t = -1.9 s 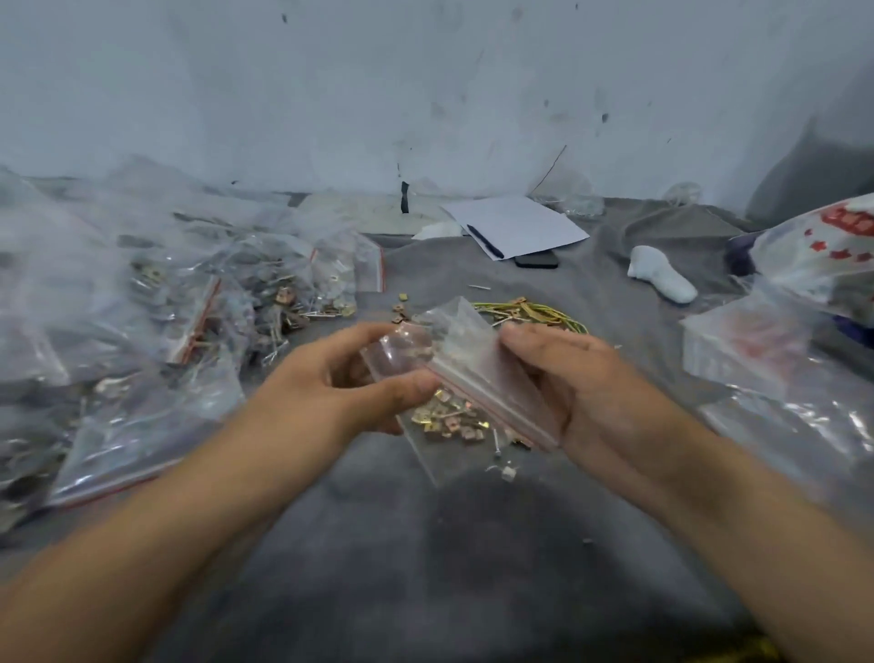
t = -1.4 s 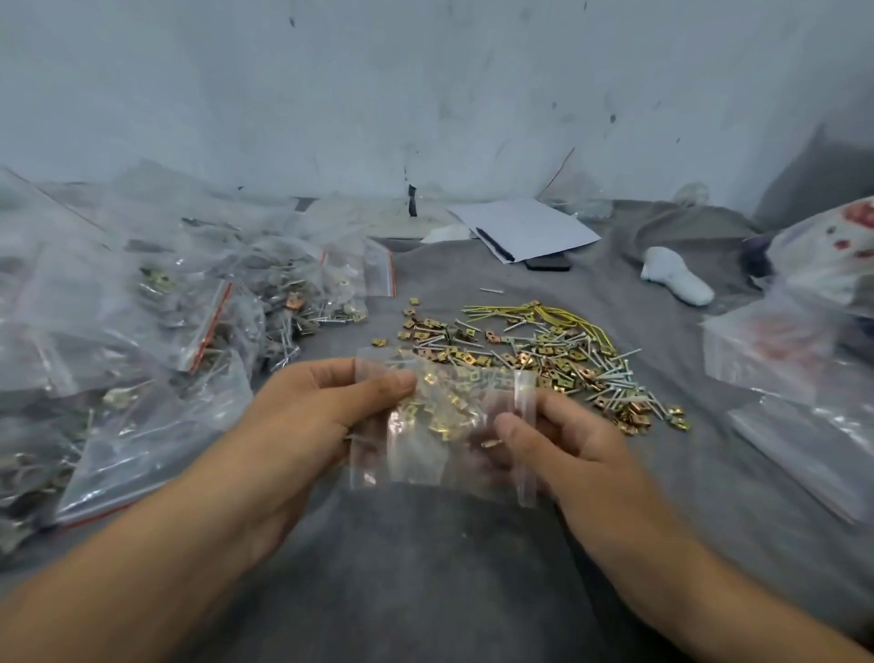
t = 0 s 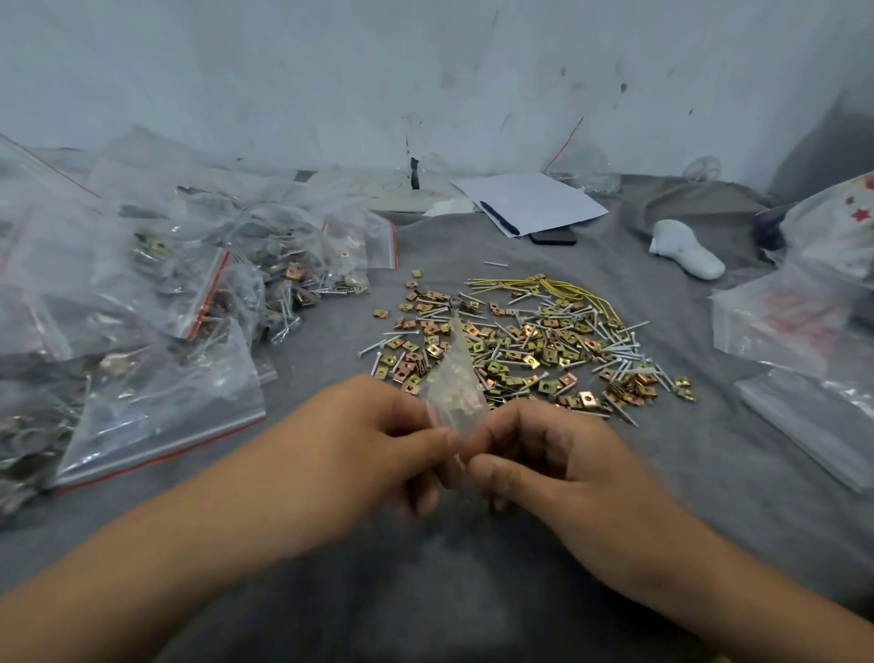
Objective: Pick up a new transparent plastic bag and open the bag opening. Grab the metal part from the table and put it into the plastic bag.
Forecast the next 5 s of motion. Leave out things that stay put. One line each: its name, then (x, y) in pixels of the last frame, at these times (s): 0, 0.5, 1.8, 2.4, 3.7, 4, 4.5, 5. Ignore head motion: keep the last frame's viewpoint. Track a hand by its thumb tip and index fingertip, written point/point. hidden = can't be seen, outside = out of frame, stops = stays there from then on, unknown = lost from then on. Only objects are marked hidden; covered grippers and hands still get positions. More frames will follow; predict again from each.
small clear zip bag with red seal: (455, 396) (458, 404) (445, 388) (522, 363) (478, 474) (471, 461) (452, 446) (450, 443)
brass-colored metal clip: hidden hidden hidden hidden hidden hidden (634, 374) (521, 406)
left hand: (461, 431)/(449, 476) (481, 457)/(471, 466) (507, 443)/(475, 485) (563, 459)/(516, 488) (515, 548)/(501, 443) (525, 526)/(502, 419) (503, 497)/(482, 399) (506, 500)/(480, 402)
right hand: (469, 471)/(470, 465) (471, 467)/(465, 463) (487, 448)/(492, 453) (560, 393)/(558, 410) (480, 464)/(496, 406) (615, 383)/(621, 379) (627, 364)/(626, 371) (525, 419)/(528, 410)

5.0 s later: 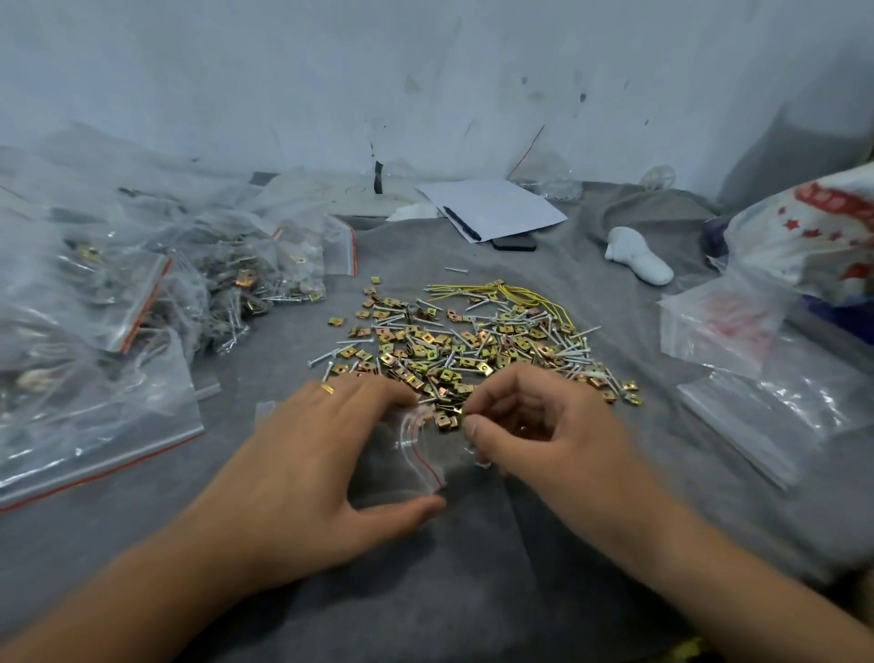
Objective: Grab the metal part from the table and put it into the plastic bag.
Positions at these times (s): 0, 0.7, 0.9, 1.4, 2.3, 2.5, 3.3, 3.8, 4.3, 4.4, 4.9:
small clear zip bag with red seal: (392, 455) (390, 450) (389, 454) (398, 455) (386, 456) (389, 450) (389, 456) (388, 457) (390, 497) stops
brass-colored metal clip: (466, 416) (426, 423) (380, 480) (376, 484) (369, 485) (364, 486) (366, 485) (365, 484) hidden hidden hidden
brass-colored metal clip: hidden hidden hidden (582, 397) (417, 424) (374, 474) (385, 479) stops
interlocked brass-colored metal clips: hidden hidden hidden hidden hidden hidden (509, 397) (500, 377) (473, 393) (467, 399) (462, 403)
left hand: (446, 512)/(424, 413) (438, 508)/(421, 409) (439, 502)/(418, 410) (439, 494)/(420, 406) (447, 491)/(419, 409) (442, 485)/(418, 401) (443, 489)/(419, 404) (446, 489)/(419, 407) (466, 438)/(444, 363) (454, 406)/(453, 382) (452, 412)/(449, 412)
right hand: (470, 428)/(472, 419) (435, 437)/(432, 419) (436, 417)/(427, 410) (574, 408)/(579, 393) (423, 432)/(419, 438) (494, 379)/(493, 387) (513, 411)/(518, 394) (505, 376)/(498, 393) (481, 409)/(475, 380) (474, 418)/(469, 385) (478, 418)/(482, 378)

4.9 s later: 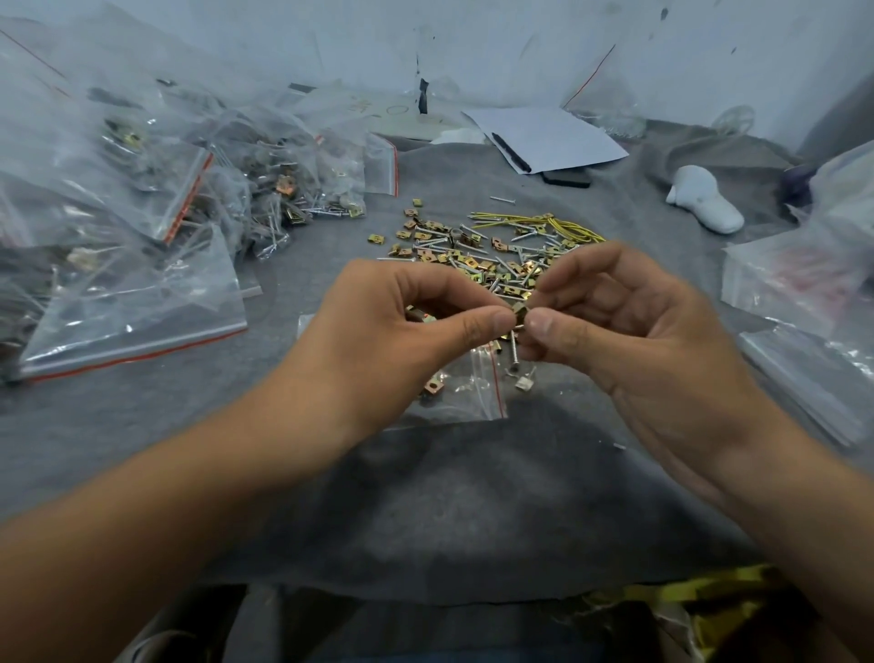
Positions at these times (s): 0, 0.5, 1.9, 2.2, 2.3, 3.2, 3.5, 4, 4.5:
left hand: (509, 321)/(504, 323) (510, 322)/(514, 331) (512, 325)/(515, 316) (504, 311)/(510, 296) (514, 323)/(523, 295) (504, 316)/(517, 331) (519, 331)/(521, 357) (515, 331)/(511, 345) (502, 324)/(511, 337)
right hand: (540, 327)/(543, 291) (548, 332)/(528, 307) (528, 331)/(539, 304) (530, 327)/(528, 299) (531, 341)/(526, 310) (513, 343)/(532, 286) (519, 350)/(538, 320) (516, 332)/(530, 315) (517, 340)/(528, 296)

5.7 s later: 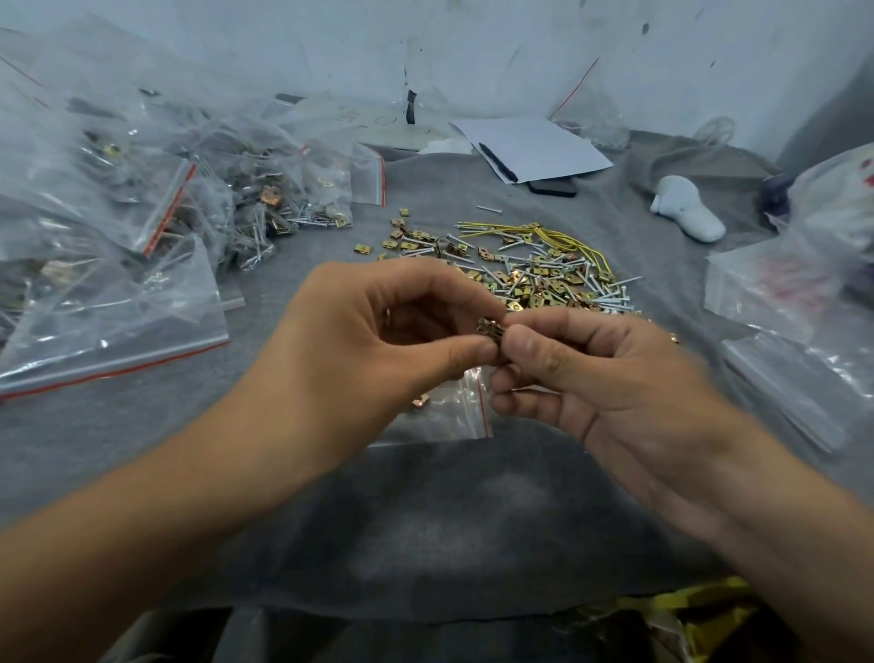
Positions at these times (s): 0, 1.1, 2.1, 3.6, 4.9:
interlocked brass-colored metal clips: (492, 329) (486, 355) (483, 395) (493, 331) (513, 313)
left hand: (495, 351)/(497, 313) (498, 362)/(510, 343) (505, 413)/(503, 408) (485, 356)/(493, 324) (489, 335)/(491, 309)
right hand: (521, 348)/(494, 335) (494, 386)/(469, 364) (490, 424)/(483, 408) (512, 345)/(492, 345) (516, 349)/(524, 322)

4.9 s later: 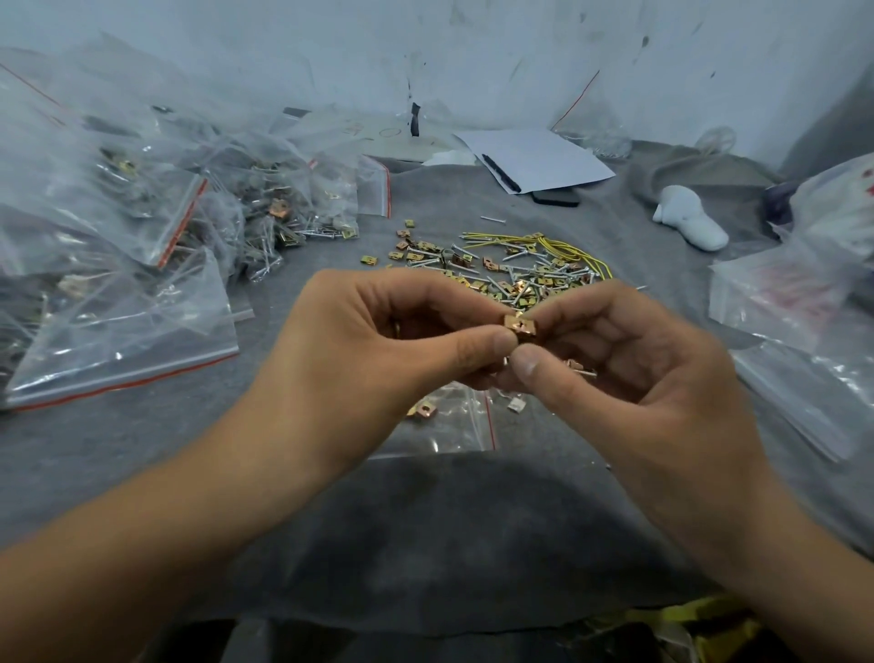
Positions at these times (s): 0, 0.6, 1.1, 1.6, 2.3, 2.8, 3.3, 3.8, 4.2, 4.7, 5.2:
interlocked brass-colored metal clips: (520, 325) (511, 326) (503, 348) (517, 359) (544, 352) (539, 346) (528, 345) (522, 356) (498, 353) (482, 355) hidden
left hand: (497, 347)/(498, 322) (503, 348)/(518, 306) (495, 351)/(510, 308) (530, 376)/(520, 335) (512, 386)/(527, 332) (549, 388)/(536, 334) (522, 367)/(505, 331) (514, 385)/(497, 321) (491, 381)/(486, 333) (490, 370)/(491, 334) (502, 380)/(479, 384)
right hand: (524, 362)/(531, 334) (533, 336)/(508, 332) (520, 362)/(507, 353) (532, 376)/(507, 369) (563, 331)/(503, 372) (550, 315)/(508, 355) (542, 344)/(508, 359) (529, 351)/(514, 370) (512, 373)/(487, 369) (516, 365)/(480, 376) (493, 414)/(478, 355)

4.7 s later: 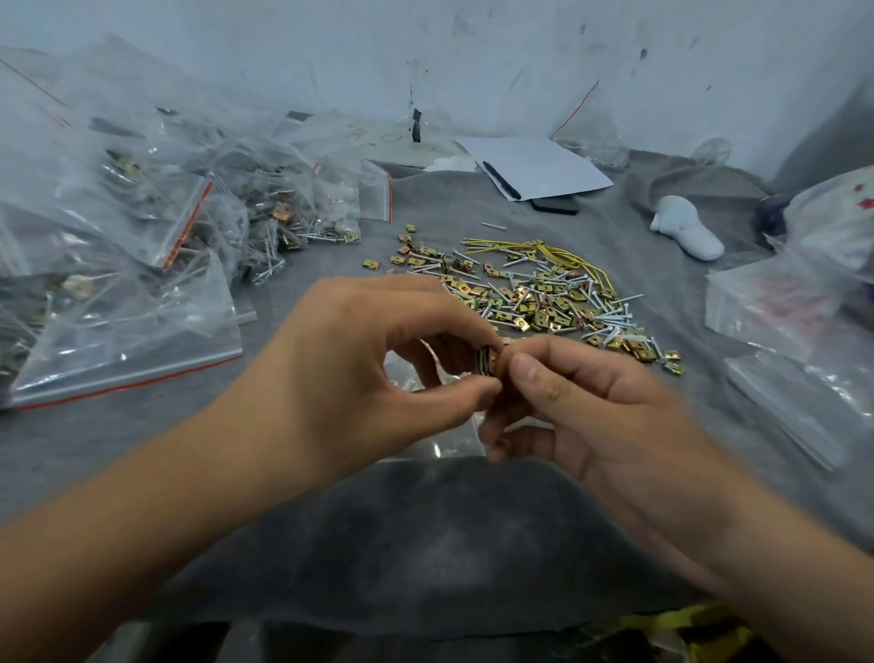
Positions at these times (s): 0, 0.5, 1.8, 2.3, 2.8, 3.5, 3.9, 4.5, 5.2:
small clear zip bag with red seal: (434, 437) (434, 437) (385, 397) (450, 369) (453, 350) (403, 276) (351, 236) (412, 373) (333, 323)
brass-colored metal clip: hidden hidden (369, 409) hidden hidden hidden hidden hidden (289, 329)
brass-colored metal clip: hidden hidden (386, 420) hidden hidden hidden hidden hidden (319, 341)
interlocked brass-colored metal clips: (486, 361) hidden (455, 418) (547, 349) (477, 376) hidden hidden (528, 419) (501, 360)
left hand: (493, 376)/(495, 340) (505, 386)/(482, 389) (349, 422)/(382, 336) (512, 394)/(442, 394) (464, 375)/(429, 388) (386, 249)/(365, 278) (311, 193)/(286, 218) (436, 341)/(388, 345) (498, 393)/(499, 383)
right hand: (519, 372)/(484, 382) (496, 420)/(482, 361) (460, 429)/(453, 419) (525, 355)/(520, 357) (473, 395)/(484, 380) (520, 368)/(509, 350) (497, 371)/(488, 360) (535, 385)/(521, 377) (526, 383)/(516, 365)

